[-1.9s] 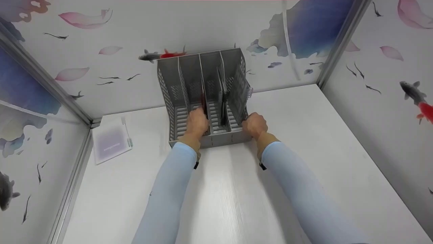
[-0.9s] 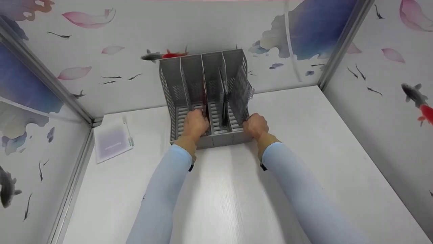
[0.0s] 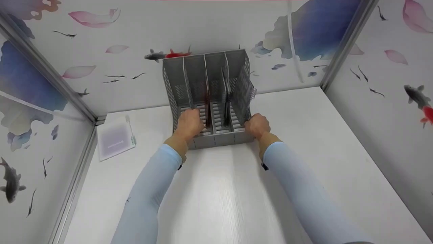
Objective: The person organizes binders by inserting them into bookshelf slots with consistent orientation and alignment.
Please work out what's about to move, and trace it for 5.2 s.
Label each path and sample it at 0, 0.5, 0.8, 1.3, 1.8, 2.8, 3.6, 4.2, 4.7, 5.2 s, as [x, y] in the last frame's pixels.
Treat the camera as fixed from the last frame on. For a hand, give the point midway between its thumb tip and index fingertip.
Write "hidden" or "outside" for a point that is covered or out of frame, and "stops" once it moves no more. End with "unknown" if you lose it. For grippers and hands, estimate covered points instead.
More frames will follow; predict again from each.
left hand: [202, 120] [194, 122] [189, 122] [181, 120] [176, 122] [161, 124] [147, 130] [141, 144] stops

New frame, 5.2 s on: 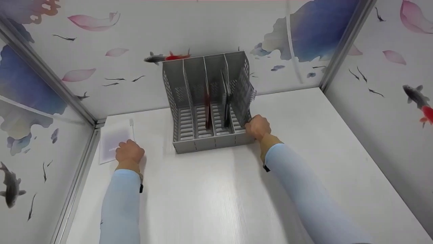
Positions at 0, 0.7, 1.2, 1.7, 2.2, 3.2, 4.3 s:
white and lavender ring notebook: [116, 140] [120, 139] [125, 137] [129, 136] [129, 137] [134, 140] [127, 141]
left hand: [140, 149] [138, 149] [138, 152] [137, 154] [133, 154] [126, 163] [117, 151]

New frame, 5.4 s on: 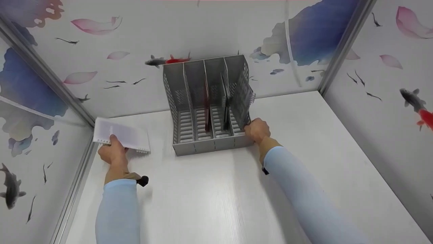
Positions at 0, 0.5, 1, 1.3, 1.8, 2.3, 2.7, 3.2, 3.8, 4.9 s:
white and lavender ring notebook: [122, 135] [129, 128] [135, 122] [135, 121] [139, 118] [149, 109] [157, 101] [169, 102] [183, 101] [197, 99]
left hand: [118, 139] [127, 134] [137, 131] [141, 133] [144, 132] [151, 125] [158, 120] [170, 121] [184, 120] [201, 118]

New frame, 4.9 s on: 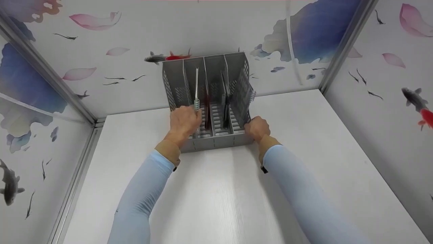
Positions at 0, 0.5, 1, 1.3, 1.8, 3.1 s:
white and lavender ring notebook: [197, 97] [202, 99] stops
left hand: [200, 116] [203, 117] [205, 118] [206, 120] [208, 119] [209, 123]

